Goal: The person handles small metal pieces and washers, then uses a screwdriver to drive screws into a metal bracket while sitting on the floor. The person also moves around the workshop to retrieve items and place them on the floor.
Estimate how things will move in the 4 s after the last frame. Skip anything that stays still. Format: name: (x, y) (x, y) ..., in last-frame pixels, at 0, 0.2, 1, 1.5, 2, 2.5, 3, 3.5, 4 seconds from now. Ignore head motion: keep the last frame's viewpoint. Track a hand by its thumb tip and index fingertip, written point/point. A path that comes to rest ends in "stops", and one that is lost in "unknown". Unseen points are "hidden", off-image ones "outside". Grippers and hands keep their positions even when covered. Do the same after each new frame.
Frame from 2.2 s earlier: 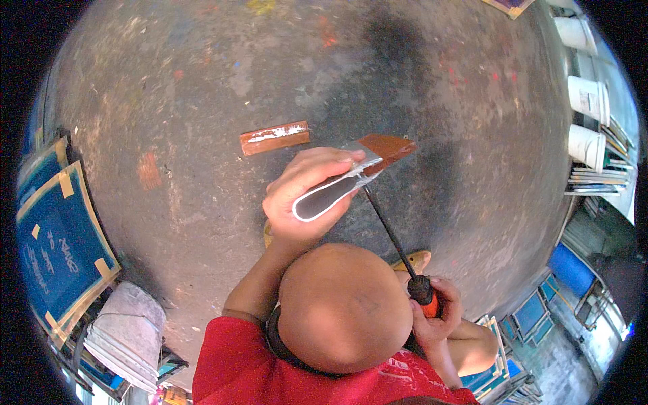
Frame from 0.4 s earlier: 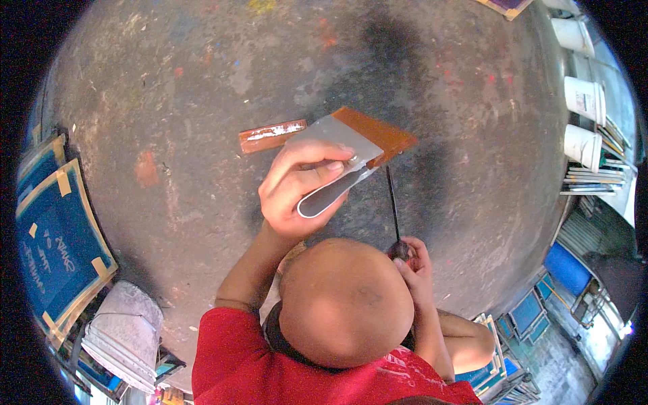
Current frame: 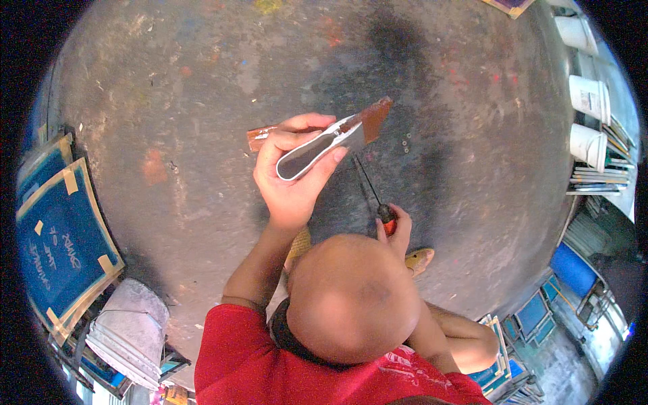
aluminum squeegee with orange blade: (339, 139) (336, 137) (349, 164) (296, 170) (296, 152) (304, 115) (303, 108) (302, 120) (326, 165)
screwdriver with orange and black handle: (380, 202) (374, 206) (401, 223) (401, 223) (384, 204) (430, 209) (404, 215) (404, 212) (386, 232)
left hand: (339, 150)/(310, 138) (311, 129)/(294, 121) (317, 147)/(319, 136) (288, 174)/(279, 159) (287, 161)/(281, 149) (306, 123)/(290, 106) (306, 127)/(293, 115) (306, 139)/(290, 125) (318, 183)/(299, 166)
right hand: (380, 222)/(393, 206) (374, 218)/(385, 202) (384, 170)/(378, 165) (408, 162)/(412, 159) (362, 207)/(372, 195) (395, 217)/(399, 185) (379, 226)/(374, 194) (398, 223)/(379, 209) (373, 233)/(360, 233)

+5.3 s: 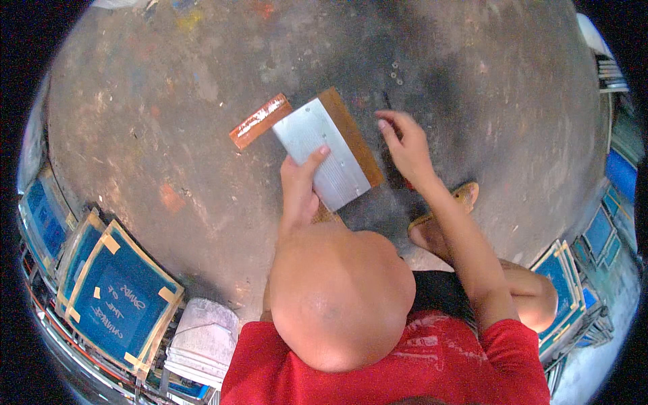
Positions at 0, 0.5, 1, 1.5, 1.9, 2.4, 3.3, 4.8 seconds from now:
aluminum squeegee with orange blade: (328, 149) (319, 136) (327, 131) (341, 134) (299, 124) (307, 119) (331, 123) (322, 136)
screwdriver with orange and black handle: (393, 127) (398, 127) (403, 149) (402, 146) (393, 176) (391, 191) (392, 198) (387, 122)
left hand: (323, 148)/(315, 140) (318, 145)/(306, 134) (321, 152)/(304, 140) (336, 146)/(320, 132) (310, 136)/(293, 129) (317, 136)/(297, 126) (334, 139)/(320, 128) (304, 131)/(301, 122)
right hand: (380, 125)/(381, 116) (396, 128)/(399, 123) (341, 145)/(341, 137) (398, 162)/(413, 146) (400, 205)/(401, 175) (407, 213)/(404, 182) (396, 202)/(389, 202) (383, 124)/(384, 111)

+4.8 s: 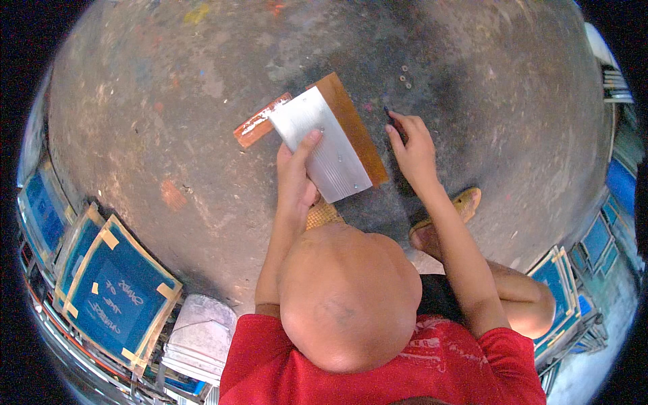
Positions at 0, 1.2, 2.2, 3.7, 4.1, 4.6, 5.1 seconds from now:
aluminum squeegee with orange blade: (329, 138) (334, 155) (334, 154) (322, 143) (343, 126) stops
screwdriver with orange and black handle: (395, 126) (414, 161) stops
left hand: (311, 131)/(308, 122) (317, 162)/(333, 165) (323, 144)/(341, 146) (324, 123)/(350, 130) (333, 110)/(311, 102) (338, 119)/(302, 107) (326, 129)/(298, 112)
right hand: (391, 127)/(392, 114) (349, 135)/(344, 133) (350, 140)/(344, 130) (407, 126)/(401, 114) (422, 95)/(420, 90) (427, 77)/(428, 73) (400, 98)/(405, 97)

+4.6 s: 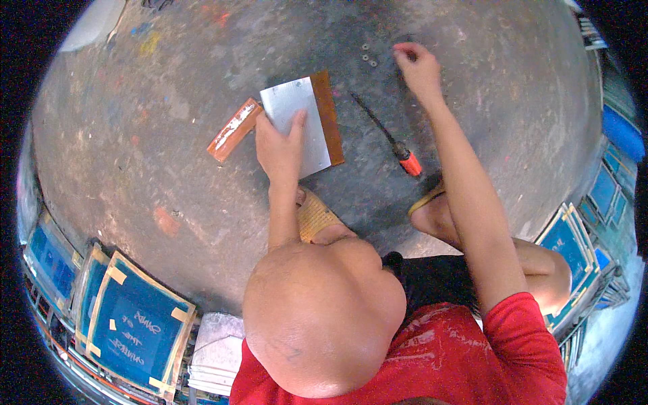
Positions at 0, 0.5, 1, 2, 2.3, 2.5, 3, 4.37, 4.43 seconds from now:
small metal screw: hidden hidden (325, 144) (340, 133) (340, 130) (339, 121) (340, 119) stops
small metal washer: (373, 63) (366, 75) (359, 92) (341, 135) (340, 131) (340, 122) (331, 115) (327, 119) (326, 118)
left hand: (305, 115)/(269, 111) (295, 128)/(263, 117) (314, 148)/(317, 144) (331, 135)/(335, 133) (326, 130)/(334, 127) (324, 123)/(331, 118) (327, 118)/(332, 111) (332, 128)/(329, 115) (332, 129)/(328, 116)
right hand: (390, 52)/(391, 48) (365, 79)/(371, 77) (343, 140)/(335, 133) (349, 126)/(348, 115) (349, 132)/(349, 111) (353, 126)/(350, 114) (349, 121)/(344, 111) (346, 125)/(348, 116) (345, 123)/(345, 111)

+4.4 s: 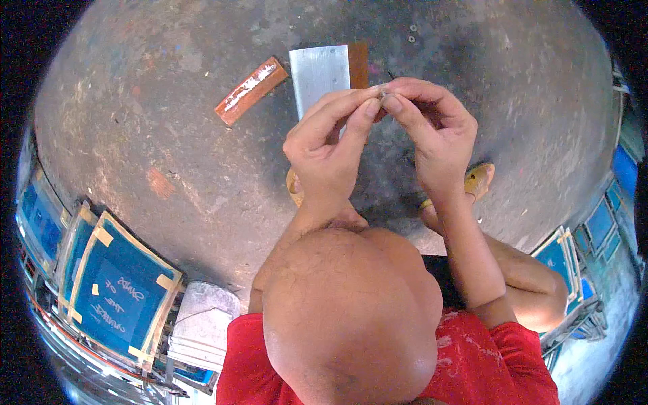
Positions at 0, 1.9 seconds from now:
aluminum squeegee with orange blade: (329, 77) (334, 97)
left hand: (374, 107)/(373, 91) (334, 95)/(302, 87)
right hand: (391, 102)/(392, 89) (407, 110)/(402, 102)

